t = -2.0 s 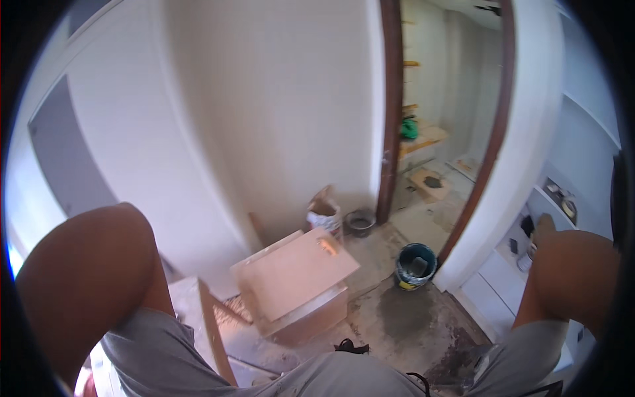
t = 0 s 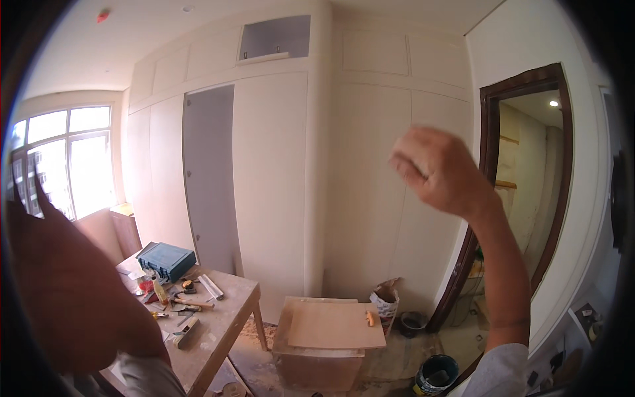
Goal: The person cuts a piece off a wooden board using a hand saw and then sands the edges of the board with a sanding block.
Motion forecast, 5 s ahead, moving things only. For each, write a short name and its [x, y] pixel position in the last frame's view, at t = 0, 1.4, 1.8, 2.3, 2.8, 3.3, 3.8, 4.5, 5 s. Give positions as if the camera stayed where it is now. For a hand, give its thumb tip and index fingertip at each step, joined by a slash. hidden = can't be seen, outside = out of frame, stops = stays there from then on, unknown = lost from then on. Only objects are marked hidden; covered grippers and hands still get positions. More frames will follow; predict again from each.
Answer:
right hand: [400, 160]/[403, 152] [372, 393]/[377, 396] [370, 392]/[374, 395] [362, 384]/[367, 387] [358, 384]/[362, 387] outside outside [387, 364]/[385, 369] [367, 319]/[372, 320]

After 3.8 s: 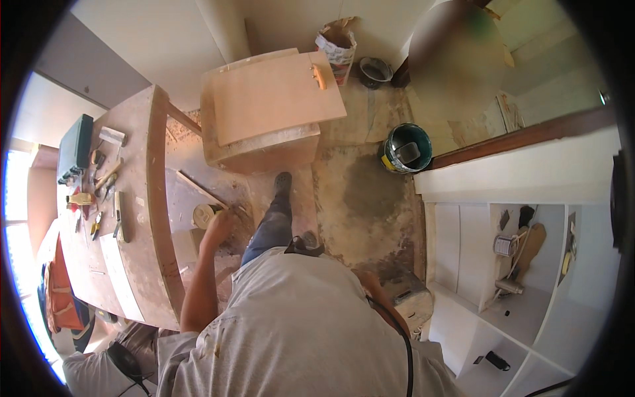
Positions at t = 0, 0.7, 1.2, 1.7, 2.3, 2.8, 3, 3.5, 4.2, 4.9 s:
hand saw with orange wooden handle: [317, 76] [317, 76] [316, 73] [336, 103] [335, 101] [317, 74] [339, 109] [317, 76] stops
left hand: [234, 216]/[232, 215] [284, 110]/[277, 98] [299, 100]/[286, 87] stops
right hand: [356, 271]/[358, 272] [351, 147]/[349, 152] [316, 78]/[322, 77] [346, 113]/[351, 112] [342, 112]/[347, 114] [320, 82]/[326, 83] [347, 118]/[353, 123] [321, 83]/[327, 85] stops

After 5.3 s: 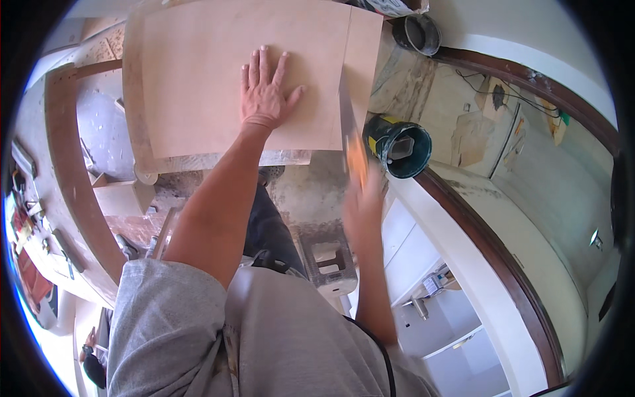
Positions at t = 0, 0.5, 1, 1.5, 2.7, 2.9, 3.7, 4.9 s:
hand saw with orange wooden handle: [351, 133] [355, 143] [349, 73] [348, 92] [351, 197] [348, 90] [348, 74] [356, 190]
right hand: [354, 164]/[360, 164] [361, 187]/[365, 185] [353, 81]/[360, 88] [350, 113]/[353, 116] [353, 238]/[358, 229] [347, 117]/[352, 116] [344, 92]/[351, 95] [365, 233]/[363, 224]

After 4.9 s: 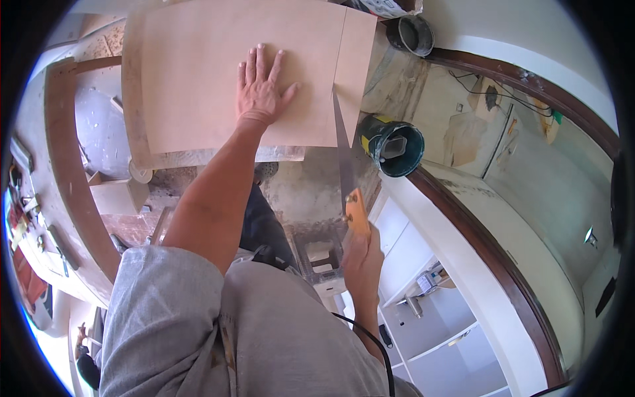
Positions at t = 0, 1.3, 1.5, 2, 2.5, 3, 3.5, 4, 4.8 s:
hand saw with orange wooden handle: [349, 185] [349, 193] [342, 95] [349, 194] [343, 122] [340, 69] [339, 122] [342, 186] [344, 184]
right hand: [358, 226]/[356, 218] [364, 237]/[358, 233] [350, 114]/[348, 116] [357, 233]/[356, 224] [352, 150]/[351, 150] [346, 77]/[346, 87] [345, 153]/[348, 147] [350, 233]/[349, 223] [353, 218]/[355, 205]

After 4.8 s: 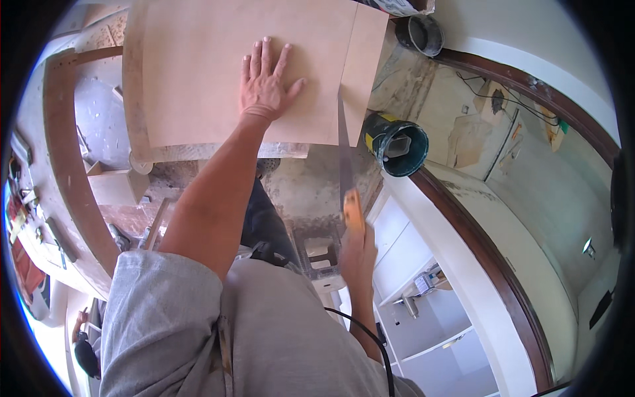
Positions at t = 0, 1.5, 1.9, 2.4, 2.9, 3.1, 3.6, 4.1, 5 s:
hand saw with orange wooden handle: [347, 185] [349, 94] [346, 173] [348, 78] [348, 92] [348, 86] [347, 93] [349, 195] [347, 87]
right hand: [355, 219]/[357, 206] [356, 117]/[354, 116] [353, 220]/[351, 212] [353, 92]/[351, 95] [352, 118]/[351, 116] [352, 108]/[348, 112] [353, 126]/[347, 125] [354, 233]/[350, 228] [350, 113]/[349, 115]

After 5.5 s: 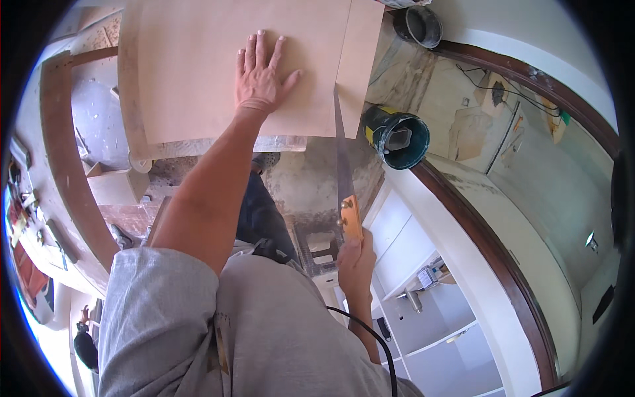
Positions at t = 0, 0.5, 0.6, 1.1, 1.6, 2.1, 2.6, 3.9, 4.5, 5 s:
hand saw with orange wooden handle: [345, 189] [345, 134] [343, 185] [344, 84] [344, 73] [344, 184] [343, 152] [343, 97] [342, 83] [342, 78]
right hand: [352, 226]/[350, 220] [354, 175]/[350, 168] [350, 226]/[346, 218] [349, 113]/[346, 116] [348, 102]/[346, 101] [344, 215]/[348, 203] [350, 195]/[347, 189] [351, 133]/[346, 133] [349, 112]/[346, 111] [348, 101]/[345, 102]

